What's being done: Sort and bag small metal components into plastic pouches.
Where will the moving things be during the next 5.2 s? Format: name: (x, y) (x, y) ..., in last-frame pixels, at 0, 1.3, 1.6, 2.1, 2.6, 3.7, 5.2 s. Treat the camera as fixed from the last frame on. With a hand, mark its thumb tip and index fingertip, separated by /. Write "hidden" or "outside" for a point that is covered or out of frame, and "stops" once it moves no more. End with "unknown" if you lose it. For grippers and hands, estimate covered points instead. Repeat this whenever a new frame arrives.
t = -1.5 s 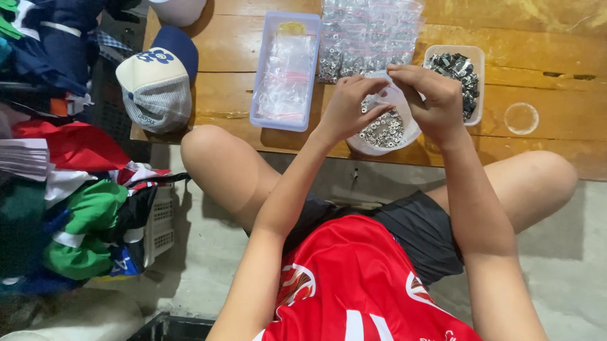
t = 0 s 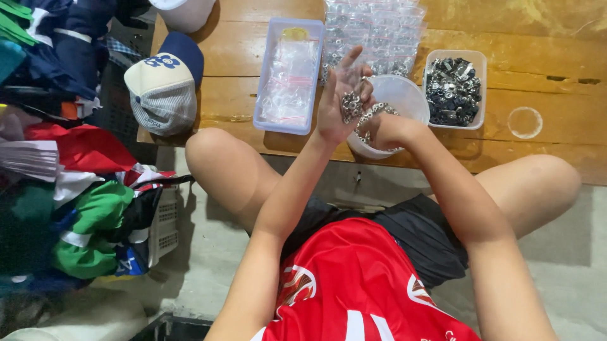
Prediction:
small zip pouch filled with metal parts: (351, 102) (382, 102) (382, 102) (378, 107) (374, 103) (360, 95) (377, 101)
left hand: (332, 70)/(362, 50) (398, 109)/(399, 82) (397, 107)/(399, 83) (373, 92)/(397, 73) (358, 83)/(388, 62) (353, 78)/(381, 64) (396, 112)/(394, 86)
right hand: (380, 140)/(362, 139) (395, 93)/(396, 83) (396, 95)/(393, 82) (408, 79)/(406, 63) (370, 121)/(373, 115) (379, 142)/(375, 145) (397, 93)/(396, 82)

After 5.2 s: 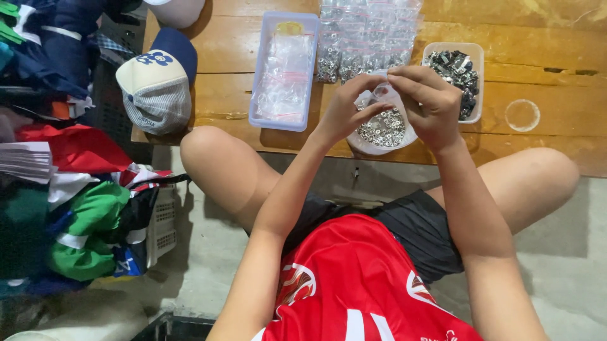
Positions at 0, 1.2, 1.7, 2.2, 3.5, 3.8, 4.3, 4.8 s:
small zip pouch filled with metal parts: (372, 98) (372, 98) (365, 92) (376, 78) (333, 77) (332, 69) (326, 70) (316, 74)
left hand: (391, 108)/(388, 81) (390, 105)/(392, 75) (355, 76)/(369, 57) (379, 90)/(377, 70) (320, 54)/(327, 39) (342, 96)/(339, 91) (338, 91)/(342, 82) (289, 71)/(306, 67)
right hand: (391, 89)/(390, 78) (409, 77)/(396, 65) (368, 122)/(361, 89) (375, 98)/(380, 88) (454, 55)/(453, 52) (452, 55)/(452, 50) (453, 62)/(452, 59) (464, 64)/(462, 61)

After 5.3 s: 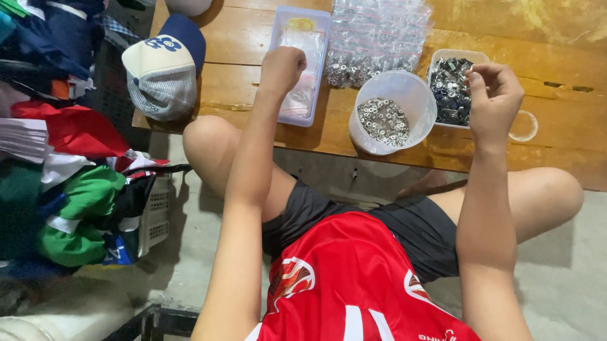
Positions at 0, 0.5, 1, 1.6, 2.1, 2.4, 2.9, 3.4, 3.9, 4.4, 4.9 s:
empty clear zip pouch with red seal: (302, 71) (369, 88) (388, 106) (400, 105) (393, 96) (388, 97) (387, 99) (386, 100) (387, 99) (398, 88) (397, 89)
left hand: (291, 65)/(300, 72) (366, 81)/(357, 91) (385, 120)/(381, 105) (404, 131)/(418, 84) (403, 114)/(403, 88) (403, 115)/(408, 82) (402, 120)/(406, 82) (400, 116)/(407, 81) (399, 114)/(407, 78) (392, 98)/(398, 84) (394, 95)/(394, 96)
right hand: (474, 72)/(473, 70) (413, 92)/(421, 77) (399, 97)/(392, 105) (404, 101)/(396, 110) (405, 90)/(400, 101) (387, 99)/(393, 101) (394, 98)/(395, 103) (387, 102)/(389, 103) (390, 103)/(390, 105) (404, 96)/(406, 100) (393, 98)/(395, 99)

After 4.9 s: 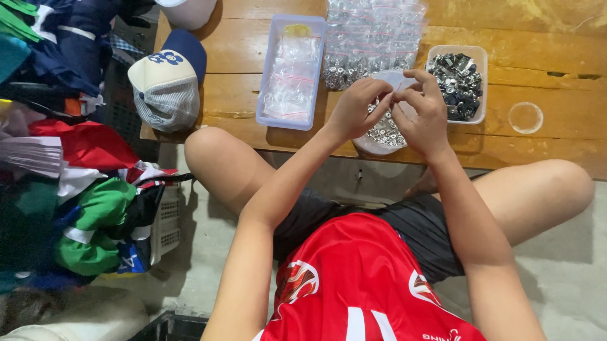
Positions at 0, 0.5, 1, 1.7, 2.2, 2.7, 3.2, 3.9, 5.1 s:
empty clear zip pouch with red seal: (396, 90) (396, 88) (397, 88) (397, 88) (393, 94) (394, 92) (394, 97) (393, 104) (390, 110)
left hand: (393, 97)/(393, 98) (391, 99)/(394, 95) (394, 97)/(394, 99) (396, 97)/(392, 95) (392, 103)/(381, 107) (393, 99)/(387, 103) (392, 107)/(387, 107) (392, 96)/(394, 100) (393, 95)/(393, 95)

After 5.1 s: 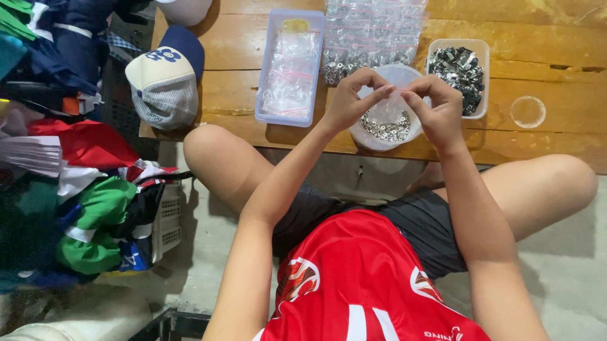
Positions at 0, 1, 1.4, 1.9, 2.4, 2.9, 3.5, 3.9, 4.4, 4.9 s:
empty clear zip pouch with red seal: (390, 105) (398, 90) (390, 97) (410, 83) (408, 82) (397, 77) (390, 67) (396, 67) (398, 76) (396, 77)
left hand: (393, 90)/(393, 90) (393, 87)/(390, 74) (386, 84)/(381, 93) (385, 82)/(377, 90) (395, 93)/(390, 95) (392, 85)/(393, 91) (383, 76)/(383, 84) (379, 77)/(382, 83) (391, 86)/(386, 93) (395, 90)/(388, 94)
right hand: (402, 91)/(404, 91) (416, 83)/(417, 89) (406, 90)/(408, 95) (427, 87)/(426, 90) (415, 92)/(420, 95) (399, 94)/(399, 92) (389, 85)/(391, 83) (391, 89)/(392, 83) (383, 94)/(391, 90) (400, 88)/(398, 91)

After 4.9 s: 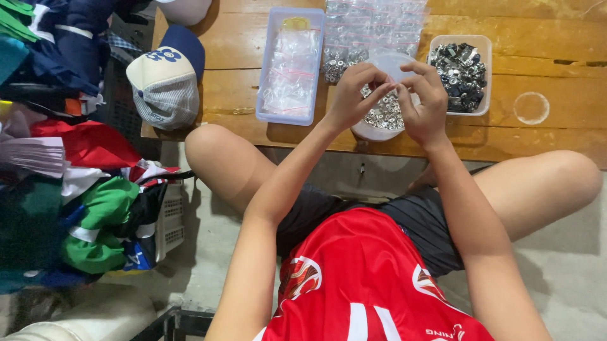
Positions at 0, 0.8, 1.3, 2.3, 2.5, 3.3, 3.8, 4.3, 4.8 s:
left hand: (395, 86)/(388, 90) (394, 89)/(383, 95) (388, 90)/(378, 98) (391, 94)/(376, 100) (390, 92)/(375, 100) (387, 84)/(376, 84) (390, 86)/(385, 86) (387, 86)/(378, 87) (391, 91)/(382, 95)
right hand: (400, 83)/(398, 87) (403, 85)/(402, 92) (404, 85)/(404, 91) (397, 88)/(399, 87) (405, 88)/(407, 90) (399, 91)/(402, 93) (403, 91)/(403, 93) (395, 90)/(410, 82) (400, 89)/(406, 90)

